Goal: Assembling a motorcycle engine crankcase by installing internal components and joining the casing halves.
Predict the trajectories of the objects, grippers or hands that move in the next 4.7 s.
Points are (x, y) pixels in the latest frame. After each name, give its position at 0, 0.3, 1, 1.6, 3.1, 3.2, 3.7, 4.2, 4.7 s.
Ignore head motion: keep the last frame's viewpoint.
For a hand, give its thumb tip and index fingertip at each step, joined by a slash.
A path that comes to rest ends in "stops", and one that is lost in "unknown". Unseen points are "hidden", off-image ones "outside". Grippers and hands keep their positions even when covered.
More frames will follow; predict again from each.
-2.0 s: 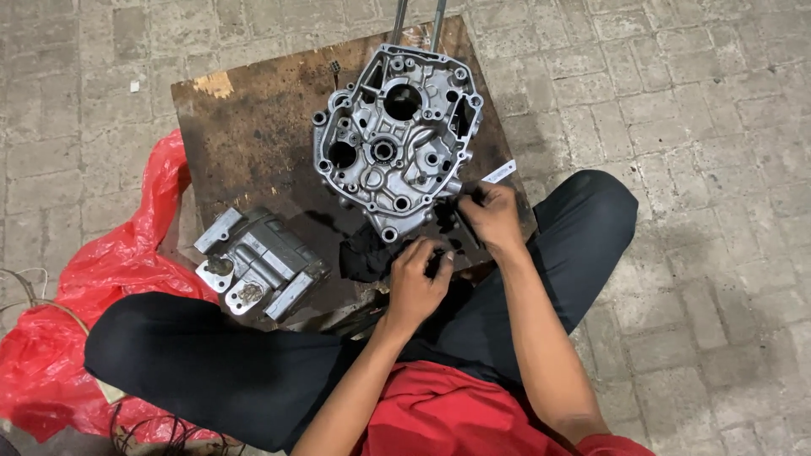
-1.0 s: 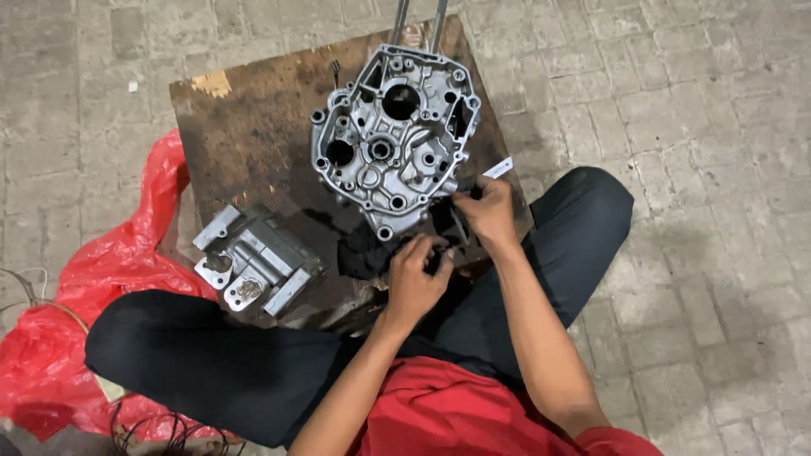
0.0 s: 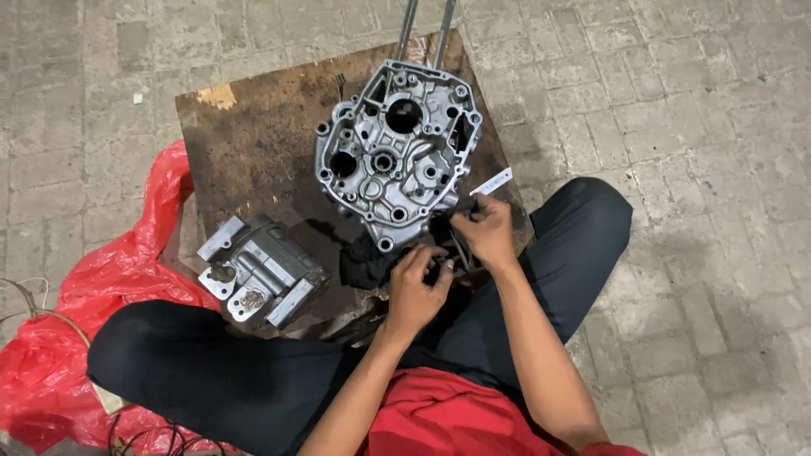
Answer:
left hand: (450, 261)/(447, 254) (450, 263)/(448, 256) (449, 260)/(446, 254) (448, 259)/(446, 254) (452, 263)/(451, 256) (458, 267)/(460, 258) (444, 236)/(442, 229) (429, 231)/(435, 224) (427, 229)/(432, 225)

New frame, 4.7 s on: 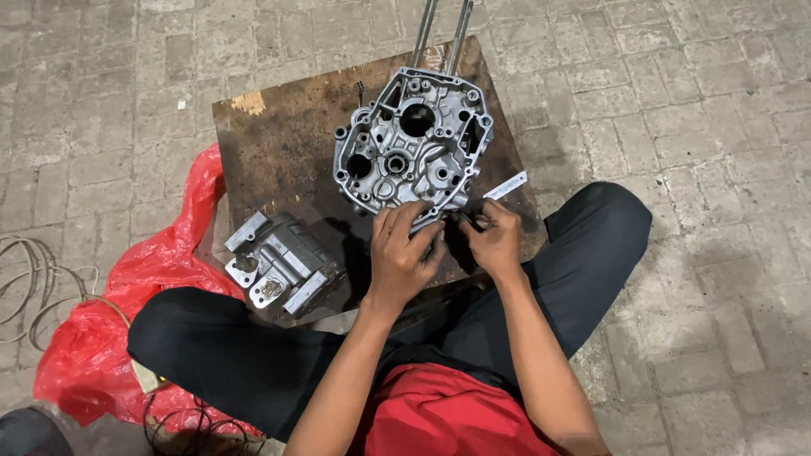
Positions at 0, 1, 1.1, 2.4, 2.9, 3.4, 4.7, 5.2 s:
dark gray hand tool: (471, 213) (482, 201) (482, 199) (496, 192) (492, 185) (487, 180) (513, 150) (442, 143)
right hand: (462, 218)/(464, 217) (459, 207)/(472, 208) (456, 207)/(468, 207) (487, 189)/(488, 188) (470, 188)/(490, 183) (464, 192)/(481, 184) (498, 151)/(506, 147) (434, 153)/(438, 145)

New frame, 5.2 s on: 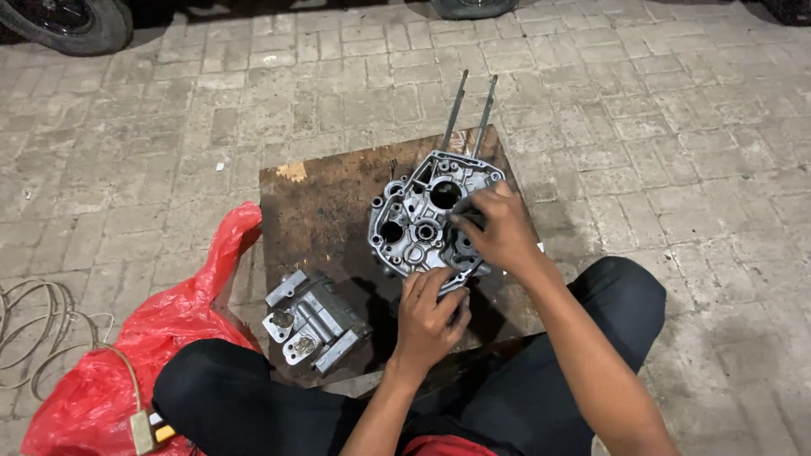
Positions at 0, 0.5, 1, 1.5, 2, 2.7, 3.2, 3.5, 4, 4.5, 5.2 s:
dark gray hand tool: (463, 213) (441, 198) (446, 211) (456, 207) (463, 225) (467, 240) stops
right hand: (455, 221)/(459, 215) (444, 221)/(450, 212) (450, 220)/(445, 201) (455, 217)/(458, 209) (454, 233)/(458, 229) (463, 259)/(468, 250) (467, 253)/(467, 249) (466, 252)/(470, 247) (464, 245)/(467, 238) (465, 251)/(469, 246) (464, 252)/(467, 246)

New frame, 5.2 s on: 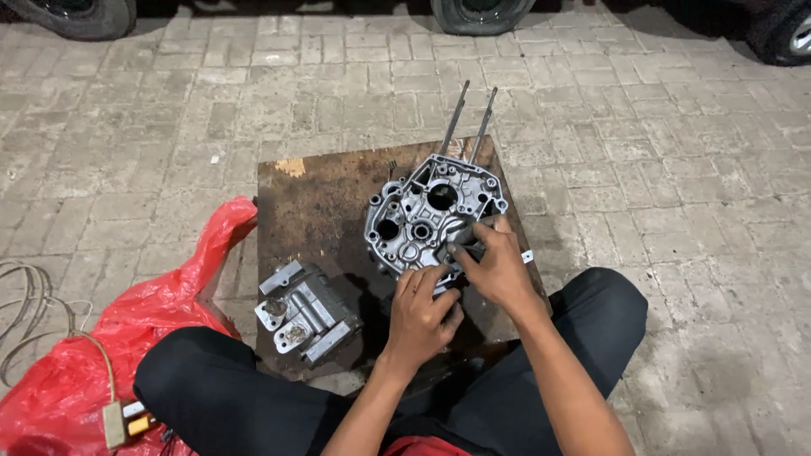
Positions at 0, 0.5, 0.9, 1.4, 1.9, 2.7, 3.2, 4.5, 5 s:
dark gray hand tool: (461, 237) (464, 240) (469, 245) (466, 238) (467, 239) (518, 259) (499, 272) (490, 290) (479, 278)
right hand: (458, 252)/(461, 246) (458, 255)/(464, 250) (455, 258)/(463, 253) (453, 250)/(460, 249) (455, 255)/(462, 254) (505, 258)/(508, 256) (487, 271)/(488, 271) (481, 294)/(481, 292) (466, 285)/(473, 281)

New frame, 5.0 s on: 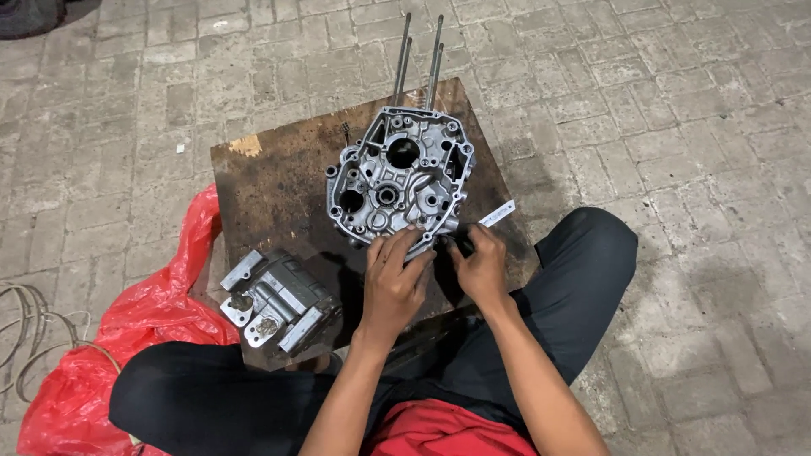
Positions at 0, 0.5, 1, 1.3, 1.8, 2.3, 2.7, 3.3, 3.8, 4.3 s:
right hand: (450, 246)/(456, 240) (451, 248)/(458, 244) (454, 249)/(459, 243) (454, 249)/(460, 246) (452, 247)/(459, 243) (450, 246)/(458, 244) (450, 246)/(457, 243) (455, 241)/(455, 241) (459, 237)/(453, 238) (469, 240)/(461, 245)

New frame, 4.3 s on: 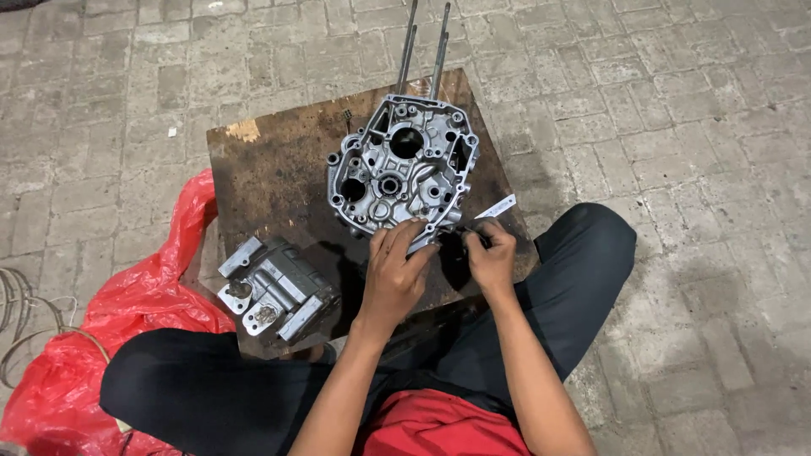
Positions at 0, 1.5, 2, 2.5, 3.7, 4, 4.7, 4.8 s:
dark gray hand tool: (474, 231) (464, 234) (469, 232) (466, 235) (494, 185) (495, 180) (480, 187) (477, 187)
left hand: (428, 246)/(436, 247) (425, 246)/(435, 247) (425, 247)/(436, 249) (425, 247)/(436, 250) (436, 249)/(436, 236) (455, 237)/(435, 203) (466, 199)/(454, 187) (465, 201)/(452, 190)
right hand: (470, 232)/(463, 237) (455, 241)/(455, 240) (459, 234)/(459, 233) (456, 238)/(459, 234) (481, 189)/(486, 189) (481, 185)/(490, 183) (471, 192)/(471, 188) (466, 192)/(464, 186)

